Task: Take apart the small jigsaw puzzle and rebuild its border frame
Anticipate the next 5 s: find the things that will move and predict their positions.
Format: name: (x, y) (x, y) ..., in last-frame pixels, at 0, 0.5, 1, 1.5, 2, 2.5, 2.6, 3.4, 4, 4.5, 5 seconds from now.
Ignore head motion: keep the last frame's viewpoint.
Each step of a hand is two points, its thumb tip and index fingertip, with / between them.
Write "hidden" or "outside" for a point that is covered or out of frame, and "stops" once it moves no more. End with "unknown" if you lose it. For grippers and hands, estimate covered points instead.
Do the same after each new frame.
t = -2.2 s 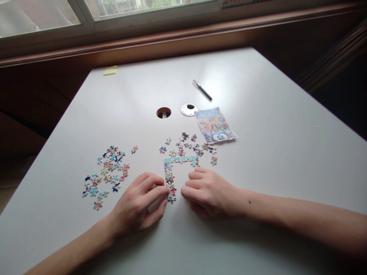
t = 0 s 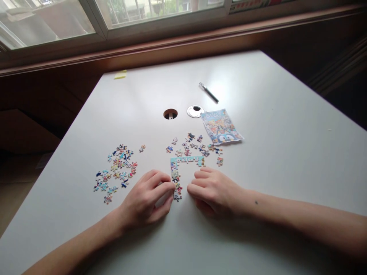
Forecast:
small dark multicolored jigsaw piece: (186, 144) (186, 144) (186, 144) (186, 144) (186, 144) (186, 144) (186, 144) (186, 143) (181, 141) (181, 142) (175, 143)
left hand: (169, 195)/(177, 191) (169, 195)/(176, 191) (169, 196)/(176, 191) (169, 195)/(177, 191) (169, 196)/(177, 191) (167, 194)/(177, 189) (166, 193)/(176, 189) (186, 141)/(186, 145) (181, 141)/(179, 144) (179, 144)/(181, 145) (174, 146)/(176, 146)

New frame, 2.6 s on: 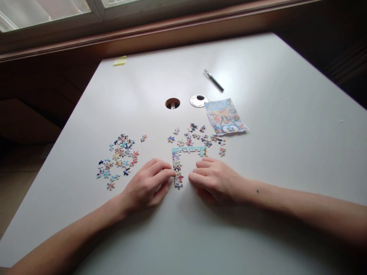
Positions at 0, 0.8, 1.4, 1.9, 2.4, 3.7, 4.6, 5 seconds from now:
small dark multicolored jigsaw piece: (189, 134) (188, 133) (183, 131) (183, 132) (177, 133) (185, 186) (186, 188) (186, 190)
left hand: (167, 181)/(178, 178) (188, 131)/(189, 135) (184, 131)/(181, 134) (181, 134)/(183, 135) (176, 136)/(178, 136) (178, 187)/(184, 187) (180, 189)/(187, 190) (179, 191)/(185, 190)
right hand: (198, 183)/(201, 188) (198, 184)/(200, 188) (198, 184)/(200, 189) (199, 184)/(201, 188) (199, 183)/(201, 188) (196, 188)/(193, 188) (196, 190)/(194, 192) (196, 190)/(195, 193)

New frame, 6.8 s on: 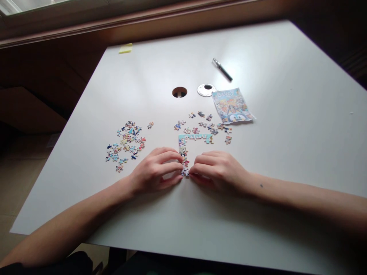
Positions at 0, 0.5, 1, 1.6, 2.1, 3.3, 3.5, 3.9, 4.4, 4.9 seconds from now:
left hand: (179, 175)/(183, 172) (179, 177)/(184, 173) (178, 176)/(183, 173) (180, 175)/(183, 173) (175, 171)/(182, 171) (181, 175)/(185, 162) (182, 175)/(184, 162) (176, 174)/(184, 163) (181, 173)/(186, 147) (181, 173)/(187, 148)
right hand: (193, 173)/(196, 176) (193, 173)/(195, 175) (198, 177)/(193, 176) (203, 166)/(196, 168) (203, 163)/(196, 166) (202, 167)/(187, 162) stops

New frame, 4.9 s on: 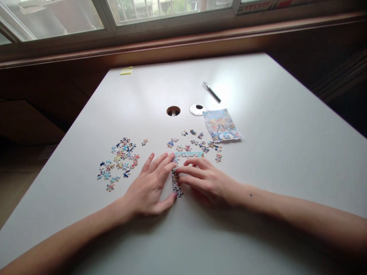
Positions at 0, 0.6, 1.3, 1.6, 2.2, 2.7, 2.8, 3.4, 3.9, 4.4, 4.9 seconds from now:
left hand: (173, 193)/(178, 166) (175, 192)/(180, 164) (163, 181)/(172, 163) (158, 179)/(163, 179) (151, 192)/(151, 190) stops
right hand: (192, 187)/(180, 184) (193, 187)/(181, 185) (195, 183)/(182, 182) (199, 184)/(212, 186) (209, 196)/(216, 192) stops

